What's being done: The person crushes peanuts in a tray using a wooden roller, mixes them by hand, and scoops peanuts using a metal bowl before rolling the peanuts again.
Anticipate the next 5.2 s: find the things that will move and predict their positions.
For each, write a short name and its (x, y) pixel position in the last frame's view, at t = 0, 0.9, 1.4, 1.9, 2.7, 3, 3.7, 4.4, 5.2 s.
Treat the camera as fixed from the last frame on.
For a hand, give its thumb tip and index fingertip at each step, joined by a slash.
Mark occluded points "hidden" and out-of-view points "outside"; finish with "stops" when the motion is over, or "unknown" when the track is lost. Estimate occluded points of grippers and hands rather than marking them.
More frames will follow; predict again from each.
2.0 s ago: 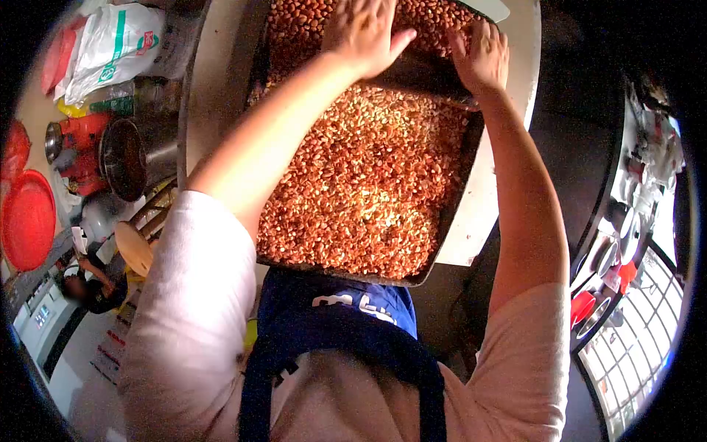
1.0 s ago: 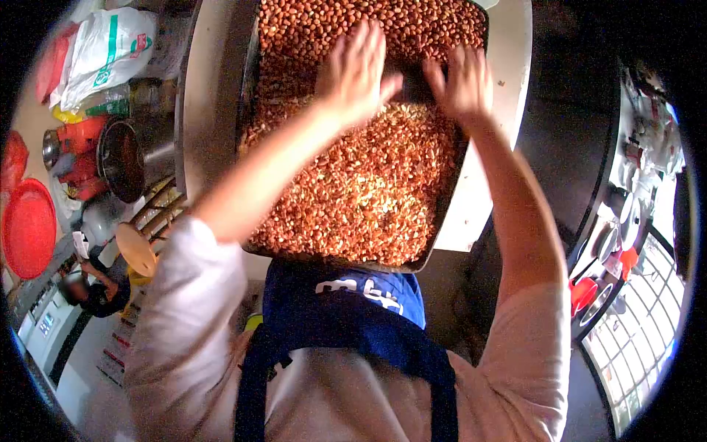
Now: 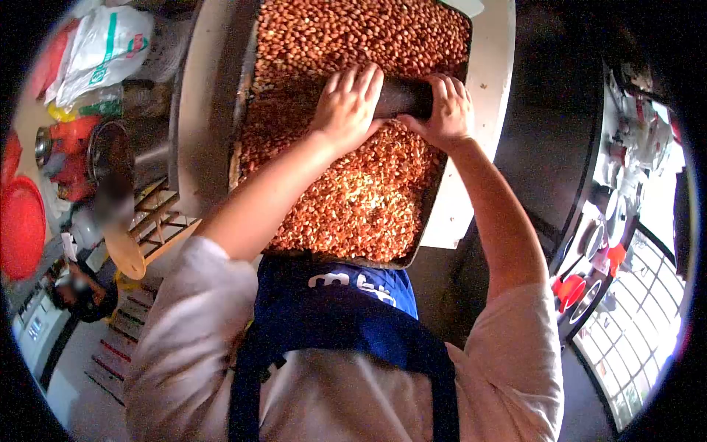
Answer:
dark wooden roller: (390, 97) (316, 77) (330, 68) (340, 102) (393, 61) (388, 108) (391, 91) (357, 81) (314, 80)
left hand: (380, 118)/(377, 68) (308, 54)/(278, 11) (326, 53)/(300, 1) (334, 144)/(319, 81) (389, 23)/outside (384, 136)/(376, 83) (386, 100)/(378, 52) (326, 96)/(338, 55) (307, 89)/(288, 41)
right hand: (403, 111)/(429, 72) (334, 52)/(370, 25) (347, 47)/(385, 21) (350, 126)/(379, 81) (417, 17)/outside (400, 122)/(424, 98) (406, 83)/(432, 64) (386, 102)/(389, 54) (326, 86)/(361, 59)

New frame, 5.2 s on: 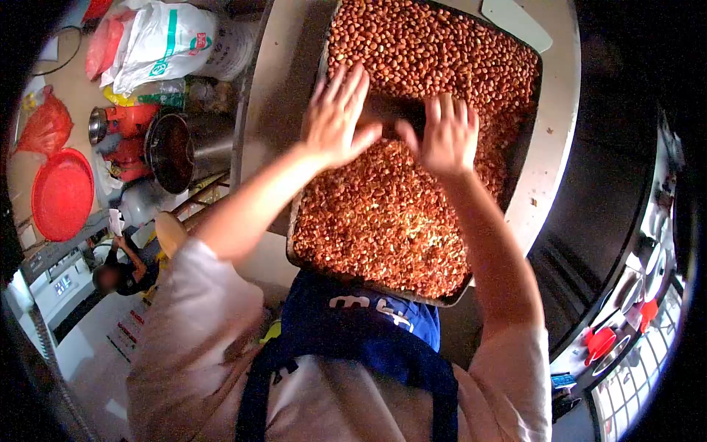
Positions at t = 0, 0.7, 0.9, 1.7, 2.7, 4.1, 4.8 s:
dark wooden roller: (387, 115) (413, 121) (413, 124) (383, 108) (391, 119) (394, 128) (398, 126)
left hand: (379, 124)/(362, 71) (421, 139)/(409, 68) (385, 145)/(398, 94) (376, 127)/(358, 67) (386, 126)/(383, 97) (353, 50)/(365, 67) (354, 112)/(381, 102)
right hand: (399, 123)/(434, 96) (423, 124)/(462, 97) (438, 152)/(450, 104) (395, 126)/(425, 97) (412, 144)/(440, 98) (413, 153)/(444, 111) (410, 152)/(442, 105)

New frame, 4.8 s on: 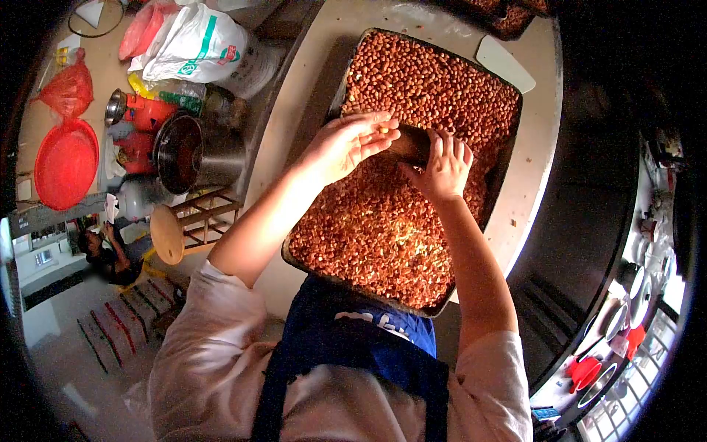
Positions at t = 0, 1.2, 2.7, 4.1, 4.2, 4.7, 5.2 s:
dark wooden roller: (398, 141) (452, 141) (410, 139) (414, 116) (413, 121) (445, 164) (451, 145)
left hand: (367, 118)/(387, 115) (454, 127)/(441, 82) (384, 150)/(403, 112) (421, 94)/(402, 47) (419, 114)/(405, 64) (416, 176)/(438, 146) (449, 156)/(445, 107)
right hand: (405, 165)/(434, 127) (470, 121)/(500, 111) (430, 164)/(439, 121) (429, 86)/(463, 80) (421, 111)/(462, 93) (453, 185)/(476, 152) (457, 145)/(485, 132)

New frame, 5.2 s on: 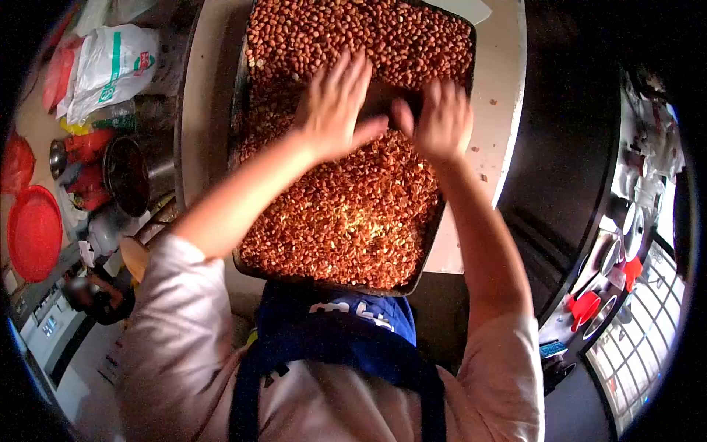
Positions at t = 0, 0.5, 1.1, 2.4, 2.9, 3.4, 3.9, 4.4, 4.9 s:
dark wooden roller: (387, 107) (390, 92) (386, 103) (383, 112) (296, 114) (300, 107) (310, 101) (321, 98) (292, 123)
left hand: (386, 123)/(368, 61) (395, 78)/(363, 22) (392, 107)/(365, 48) (367, 122)/(379, 82) (297, 136)/(269, 80) (292, 115)/(268, 63) (307, 89)/(278, 35) (321, 97)/(294, 42) (283, 157)/(268, 110)
right hand: (395, 105)/(432, 80) (407, 56)/(447, 36) (406, 89)/(444, 66) (398, 133)/(423, 90) (310, 132)/(323, 82) (318, 115)/(346, 80) (327, 81)/(367, 54) (334, 102)/(368, 63) (318, 143)/(325, 99)

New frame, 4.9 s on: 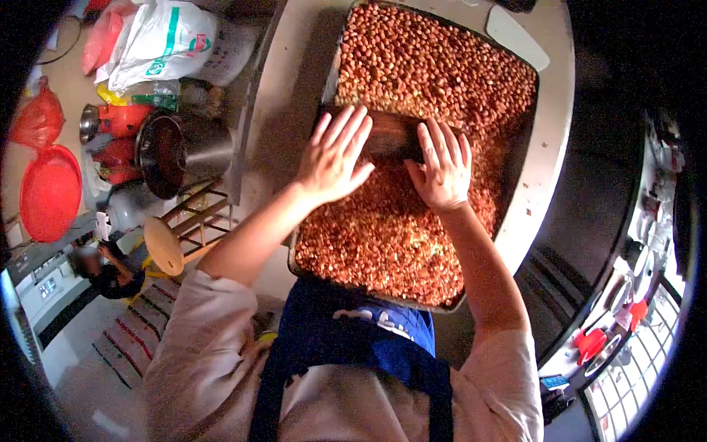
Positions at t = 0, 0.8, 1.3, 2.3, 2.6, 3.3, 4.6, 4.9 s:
dark wooden roller: (387, 135) (408, 81) (410, 86) (468, 104) (460, 160) (460, 154) (450, 152) (305, 222)
left hand: (370, 165)/(369, 117) (392, 33)/outside (405, 41)/outside (475, 62)/(446, 14) (439, 200)/(452, 155) (451, 185)/(456, 135) (419, 181)/(411, 149) (306, 253)/(300, 221)
right hand: (405, 159)/(422, 121) (439, 38)/(465, 26) (430, 52)/(460, 31) (505, 62)/(529, 55) (471, 182)/(495, 160) (473, 161)/(496, 146) (511, 123)/(507, 111) (369, 140)/(363, 125)

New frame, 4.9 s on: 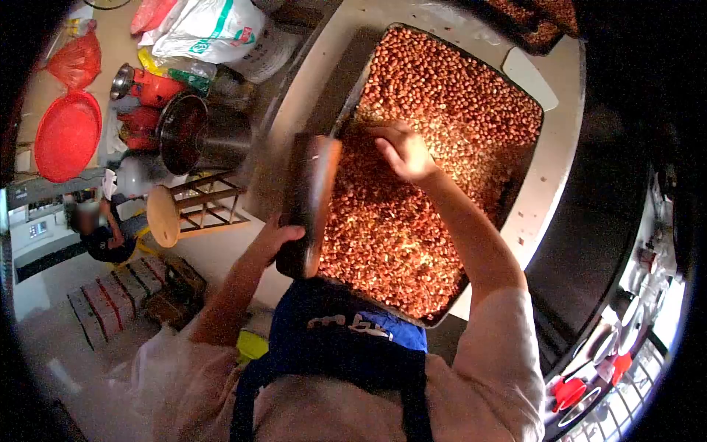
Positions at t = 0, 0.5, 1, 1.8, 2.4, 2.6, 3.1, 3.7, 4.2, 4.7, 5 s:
dark wooden roller: (308, 206) (287, 208) (289, 207) (290, 206) (292, 206) (291, 206) (294, 209) (286, 202) (293, 206) (291, 205) (328, 172)
left hand: (304, 230)/(303, 207) (284, 236)/(294, 216) (285, 233)/(293, 217) (288, 232)/(291, 211) (290, 228)/(293, 218) (285, 225)/(295, 219) (285, 228)/(295, 222) (276, 214)/(284, 209) (287, 226)/(295, 221) (280, 223)/(295, 220) (309, 201)/(312, 172)
right hand: (381, 141)/(378, 129) (345, 191)/(338, 177) (427, 146)/(416, 125) (431, 188)/(429, 180) (461, 196)/(465, 193) (442, 213)/(448, 210) (411, 257)/(425, 237) (412, 204)/(404, 185) (359, 245)/(353, 211) (328, 249)/(323, 220) (382, 251)/(390, 230)

